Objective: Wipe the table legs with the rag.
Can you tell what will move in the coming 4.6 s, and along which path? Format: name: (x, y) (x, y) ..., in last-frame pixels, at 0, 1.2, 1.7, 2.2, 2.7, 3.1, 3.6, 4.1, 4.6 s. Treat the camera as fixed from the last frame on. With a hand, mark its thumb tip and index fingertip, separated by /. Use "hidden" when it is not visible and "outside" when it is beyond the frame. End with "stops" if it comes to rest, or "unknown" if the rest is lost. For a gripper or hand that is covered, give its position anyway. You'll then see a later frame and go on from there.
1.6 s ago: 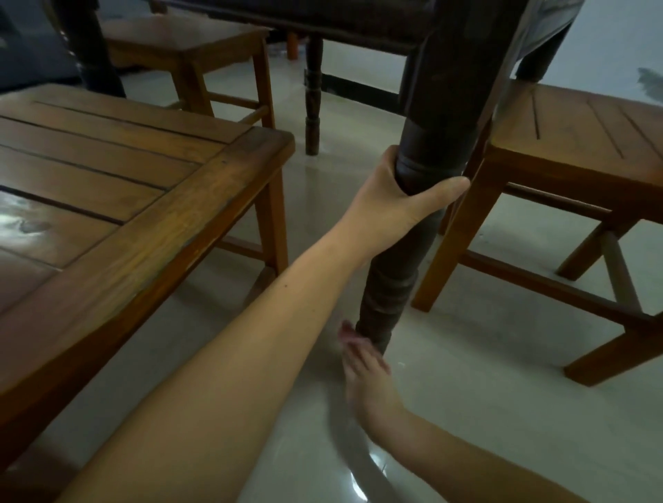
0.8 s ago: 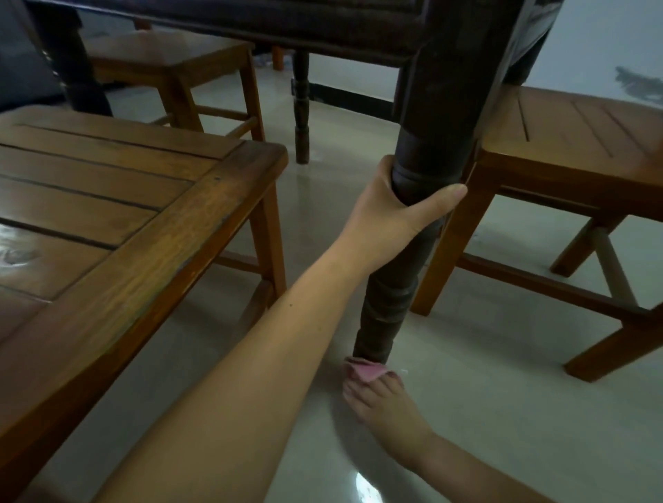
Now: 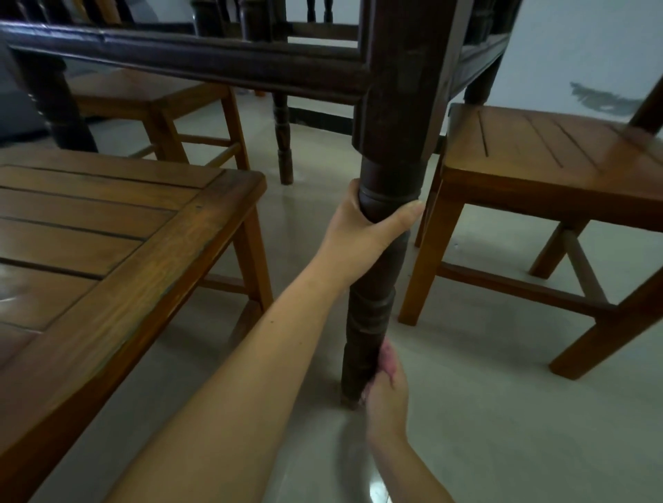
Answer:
pink rag: (385, 361) (384, 315) (399, 302) (399, 300) (379, 368) (414, 292) hidden hidden hidden
left hand: (423, 206)/(393, 178) (422, 206)/(384, 178) (421, 205)/(385, 177) (422, 206)/(386, 178) (420, 206)/(383, 180) (417, 204)/(376, 186) unknown
right hand: (380, 353)/(381, 323) (377, 320)/(399, 276) (390, 306)/(406, 274) (395, 305)/(404, 272) (376, 377)/(377, 340) (413, 281)/(390, 280) unknown

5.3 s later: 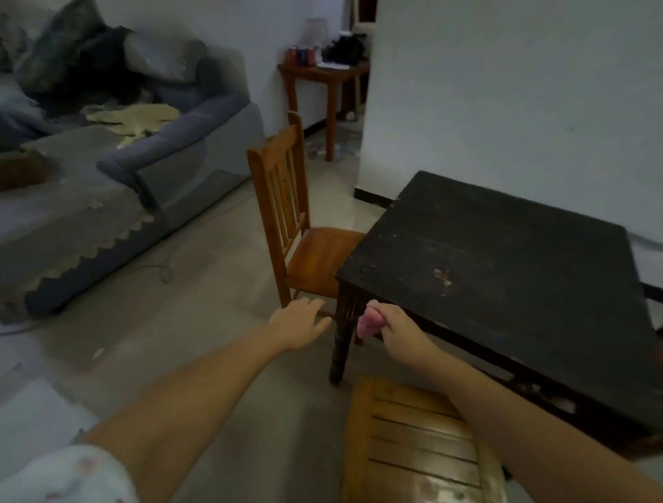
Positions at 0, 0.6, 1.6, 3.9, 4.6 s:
pink rag: (370, 322) (369, 296) (324, 315) (333, 375) (336, 339)
left hand: (332, 313)/(326, 297) (339, 292)/(343, 280) (307, 268)/(319, 274) (343, 336)/(350, 324) (342, 336)/(352, 326)
right hand: (382, 329)/(370, 334) (377, 302)/(360, 297) (316, 322)/(324, 313) (340, 370)/(341, 373) (335, 333)/(344, 336)

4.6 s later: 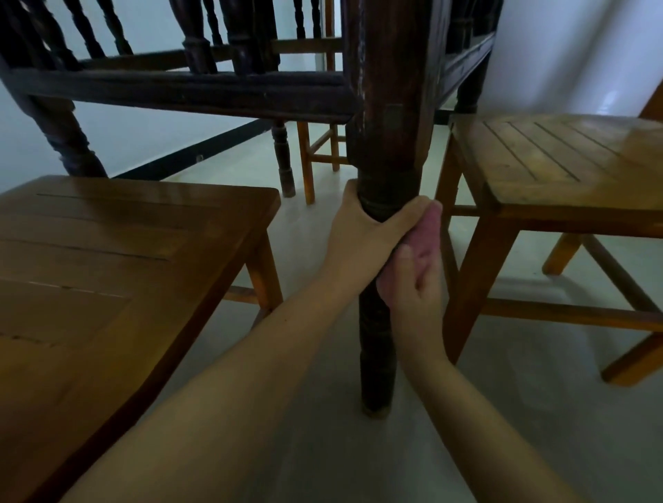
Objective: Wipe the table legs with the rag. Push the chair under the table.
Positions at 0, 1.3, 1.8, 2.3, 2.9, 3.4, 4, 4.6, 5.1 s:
pink rag: (416, 247) hidden (419, 358) (394, 326) (399, 310) (402, 288) (404, 300) outside outside
left hand: (428, 203)/(388, 181) (427, 201)/(378, 171) (425, 203)/(382, 173) (421, 204)/(388, 175) (424, 199)/(388, 172) (423, 198)/(388, 174) (425, 200)/(391, 174) outside outside

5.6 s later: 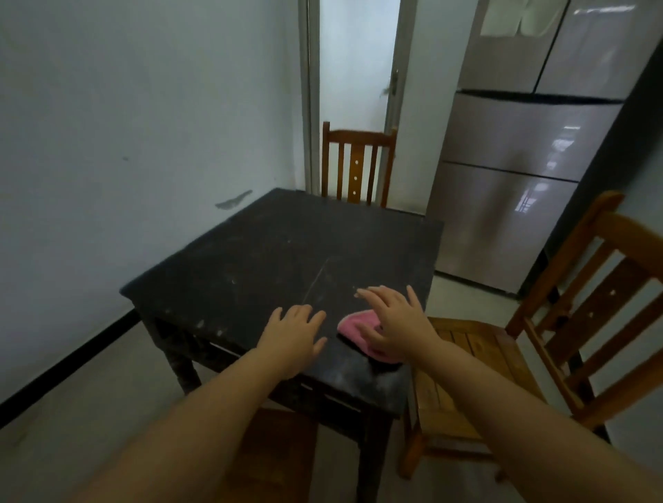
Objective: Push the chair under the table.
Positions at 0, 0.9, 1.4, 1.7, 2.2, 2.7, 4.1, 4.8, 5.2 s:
wooden chair: (275, 456) outside outside (51, 468) (116, 399) (126, 406) stops
left hand: (325, 334)/(324, 305) outside outside (15, 422)/(33, 384) (94, 350)/(107, 321) outside/(35, 206) (59, 163)/(82, 166) (214, 140)/(228, 140) (269, 133)/(276, 129)
right hand: (356, 319)/(357, 285) outside outside (30, 440)/(89, 417) (106, 367)/(151, 352) (49, 236)/(97, 223) (90, 169)/(122, 174) (227, 149)/(242, 150) (284, 138)/(294, 134)

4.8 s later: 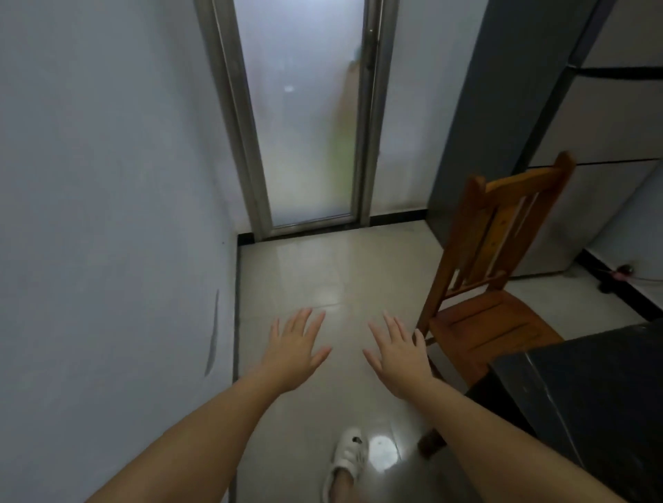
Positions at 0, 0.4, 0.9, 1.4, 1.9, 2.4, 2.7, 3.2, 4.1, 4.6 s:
wooden chair: (489, 285) (489, 285) (489, 285) (493, 270) (495, 282) (513, 301) (536, 321) (546, 318) hidden hidden
left hand: (331, 343)/(321, 305) (336, 224)/(331, 206) (401, 154)/(409, 142) (498, 160)/(524, 152) (521, 183)/(538, 183) (555, 200)/(577, 210) (586, 221)/(612, 234) (607, 222)/(631, 246) outside outside
right hand: (362, 342)/(371, 314) (377, 225)/(382, 208) (430, 157)/(444, 148) (508, 172)/(542, 162) (507, 188)/(502, 192) (542, 201)/(536, 214) (572, 221)/(564, 237) (605, 218)/(602, 248) outside outside

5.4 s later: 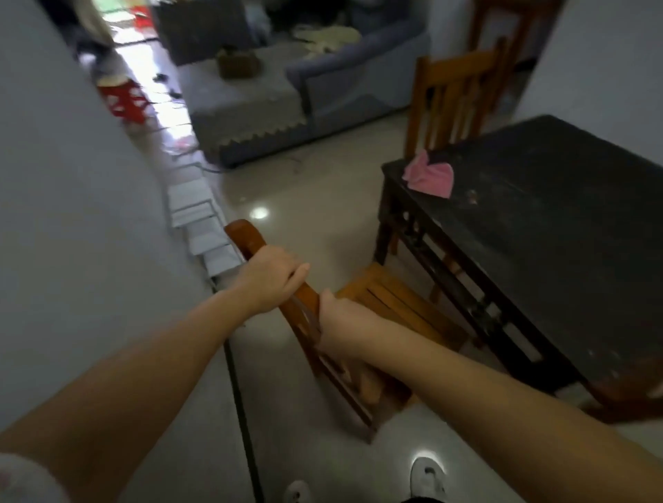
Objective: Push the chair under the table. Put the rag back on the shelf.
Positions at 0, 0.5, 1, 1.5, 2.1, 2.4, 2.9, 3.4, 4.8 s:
pink rag: (429, 175) (429, 175) (429, 175) (429, 175) (429, 175) (429, 175) (426, 171) (433, 191) (192, 146)
wooden chair: (342, 347) (338, 326) (382, 303) (406, 309) (423, 313) (416, 312) (395, 308) (395, 308) hidden
left hand: (312, 260)/(292, 283) (317, 242)/(299, 263) (378, 209)/(360, 225) (398, 203)/(383, 215) (417, 195)/(405, 208) (423, 168)/(418, 183) (396, 158)/(403, 156) (395, 172)/(401, 176) (199, 154)/(197, 175)
right hand: (317, 334)/(321, 316) (335, 315)/(339, 294) (374, 267)/(385, 253) (388, 242)/(409, 252) (407, 236)/(428, 249) (409, 204)/(424, 202) (411, 154)/(441, 150) (420, 179)/(429, 170) (192, 136)/(185, 138)

